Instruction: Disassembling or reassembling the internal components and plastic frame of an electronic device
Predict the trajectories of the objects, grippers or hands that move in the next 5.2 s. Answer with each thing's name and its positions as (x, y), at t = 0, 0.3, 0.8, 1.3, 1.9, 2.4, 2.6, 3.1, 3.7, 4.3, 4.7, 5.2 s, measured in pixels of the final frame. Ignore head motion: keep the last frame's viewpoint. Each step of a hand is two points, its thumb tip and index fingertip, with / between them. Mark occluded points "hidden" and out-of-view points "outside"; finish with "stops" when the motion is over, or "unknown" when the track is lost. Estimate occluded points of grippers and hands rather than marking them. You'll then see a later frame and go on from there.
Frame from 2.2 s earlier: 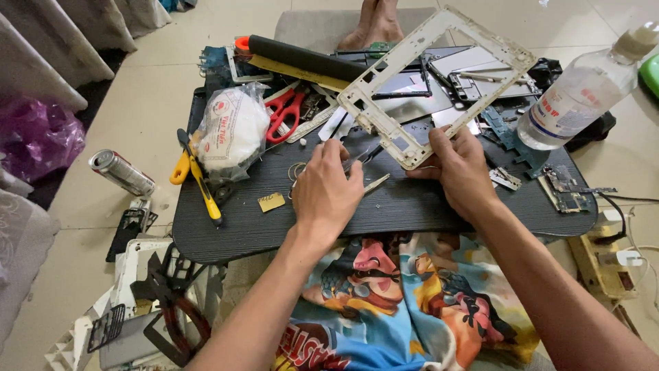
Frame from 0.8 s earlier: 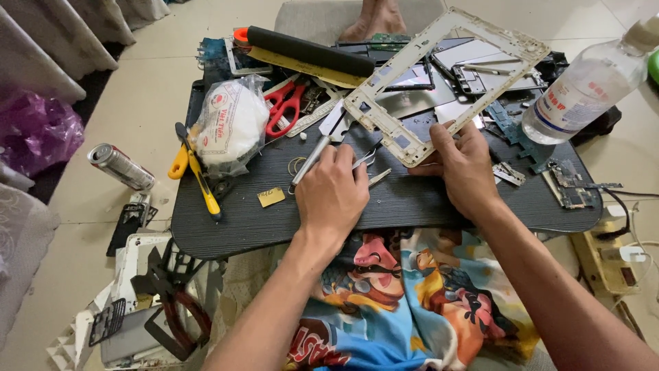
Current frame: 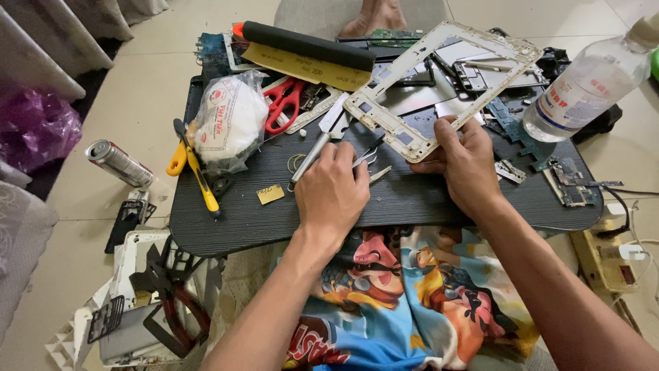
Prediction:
white plastic tablet frame: (441, 90) (440, 91) (438, 68) (437, 67) (437, 68) (438, 70) (438, 69) (439, 70) (444, 71) (454, 69) (462, 72) (467, 72)
left hand: (363, 167)/(352, 165) (363, 168)/(352, 165) (363, 169)/(351, 164) (362, 170)/(351, 165) (363, 170)/(352, 166) (363, 170)/(352, 167) (362, 170)/(352, 166) (362, 171)/(351, 167) (362, 170)/(352, 167) (369, 171)/(357, 168) (368, 153)/(364, 151) (365, 158)/(362, 157)

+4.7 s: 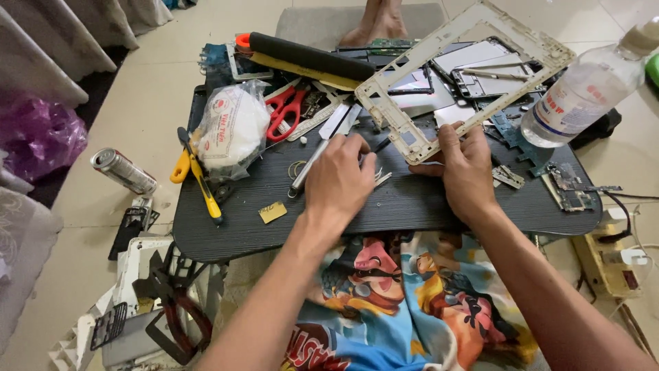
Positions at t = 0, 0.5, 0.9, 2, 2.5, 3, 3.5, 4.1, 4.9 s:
thin black screwdriver: (379, 146) (377, 150) (366, 148) (378, 160) stops
left hand: (371, 158)/(367, 156) (368, 163)/(365, 161) (385, 158)/(380, 158) (391, 165)/(402, 166) (391, 164)/(404, 164) (389, 165)/(404, 165) (390, 165)/(400, 163) (409, 173)/(410, 174) (393, 163)/(398, 161)
right hand: (453, 129)/(451, 134) (455, 128)/(454, 131) (448, 129)/(449, 132) (442, 131)/(442, 133) stops

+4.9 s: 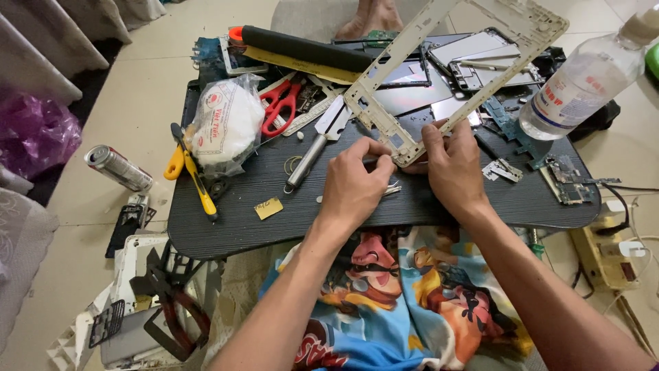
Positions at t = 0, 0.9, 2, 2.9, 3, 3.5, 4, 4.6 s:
left hand: (387, 160)/(391, 157) (387, 163)/(393, 160) (386, 159)/(384, 143) (385, 165)/(380, 157) (385, 165)/(384, 158) (387, 164)/(385, 161) stops

